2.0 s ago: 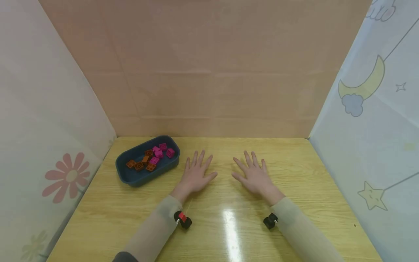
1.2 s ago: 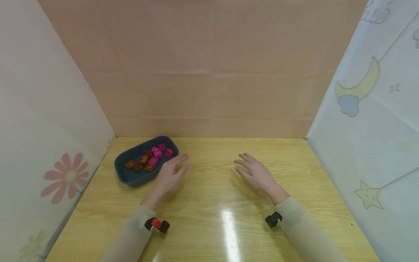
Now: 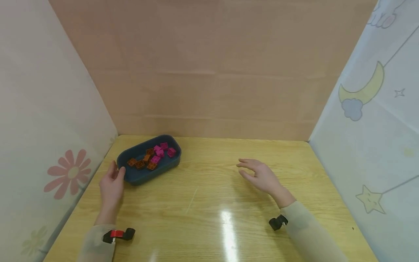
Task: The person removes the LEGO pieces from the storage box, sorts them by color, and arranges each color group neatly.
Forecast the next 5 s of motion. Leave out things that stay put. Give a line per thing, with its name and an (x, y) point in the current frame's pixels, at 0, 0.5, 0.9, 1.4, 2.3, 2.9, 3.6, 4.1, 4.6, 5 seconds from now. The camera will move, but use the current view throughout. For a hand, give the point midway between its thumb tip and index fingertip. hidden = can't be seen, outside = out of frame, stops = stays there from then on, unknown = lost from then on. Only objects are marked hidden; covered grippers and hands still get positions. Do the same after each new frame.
dark blue storage box: (149, 159) (149, 159) (153, 159) (162, 157) (183, 157) stops
pink LEGO brick: (156, 159) (156, 159) (159, 158) (168, 157) (186, 159) stops
pink LEGO brick: (160, 153) (160, 153) (164, 151) (172, 151) (193, 155) stops
pink LEGO brick: (157, 148) (157, 148) (160, 147) (170, 146) (192, 149) stops
left hand: (117, 164) (117, 167) (122, 165) (133, 161) (154, 154) (157, 154) stops
right hand: (242, 170) (243, 172) (244, 171) (246, 171) (237, 169) (226, 168) (216, 168) (202, 165) (190, 165) (190, 163)

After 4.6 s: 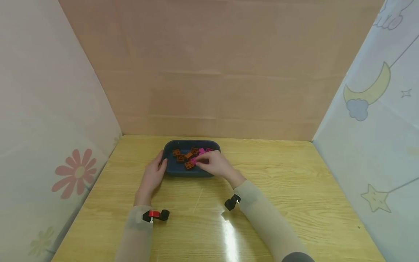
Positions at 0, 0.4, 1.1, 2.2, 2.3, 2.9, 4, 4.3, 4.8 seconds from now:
pink LEGO brick: (194, 161) (194, 161) (195, 161) (195, 163) (195, 162) (200, 156) (227, 152) (235, 154) (238, 154)
right hand: (197, 164) (196, 162) (197, 162) (197, 164) (197, 164) (201, 158) (230, 153) (237, 155) (241, 155)

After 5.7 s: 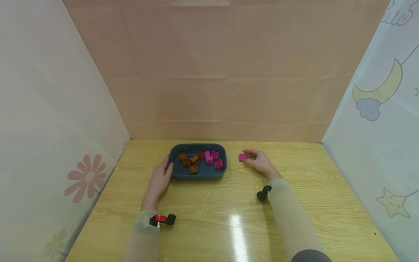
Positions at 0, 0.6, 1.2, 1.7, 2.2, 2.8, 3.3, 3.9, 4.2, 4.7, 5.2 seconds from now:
right hand: (247, 157) (247, 157) (248, 157) (250, 154) (221, 155) (210, 159) (211, 160) (213, 161) (213, 162) (213, 163) (211, 159)

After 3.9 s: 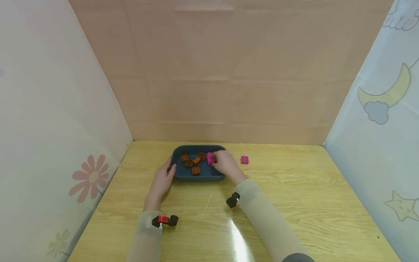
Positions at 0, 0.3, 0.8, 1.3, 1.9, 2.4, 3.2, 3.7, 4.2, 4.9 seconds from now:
pink LEGO brick: (211, 160) (210, 161) (210, 161) (209, 158) (220, 152) (223, 155) (248, 155) (254, 159) stops
right hand: (214, 162) (213, 163) (213, 164) (211, 160) (223, 151) (225, 157) (251, 156) (259, 159) stops

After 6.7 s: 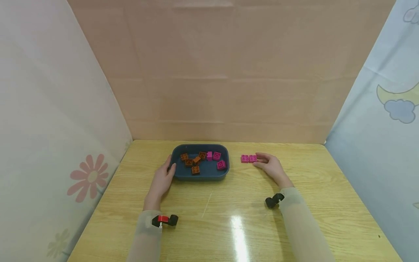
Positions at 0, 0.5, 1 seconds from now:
right hand: (259, 159) (262, 154) (232, 150)

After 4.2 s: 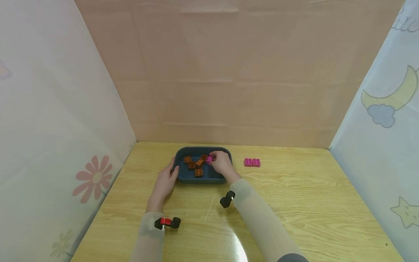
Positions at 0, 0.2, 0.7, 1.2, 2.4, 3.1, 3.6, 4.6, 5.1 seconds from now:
pink LEGO brick: (209, 159) (209, 159) (209, 158) (214, 156) (248, 157) (264, 160) stops
right hand: (212, 159) (211, 160) (210, 159) (215, 157) (252, 159) (269, 161) stops

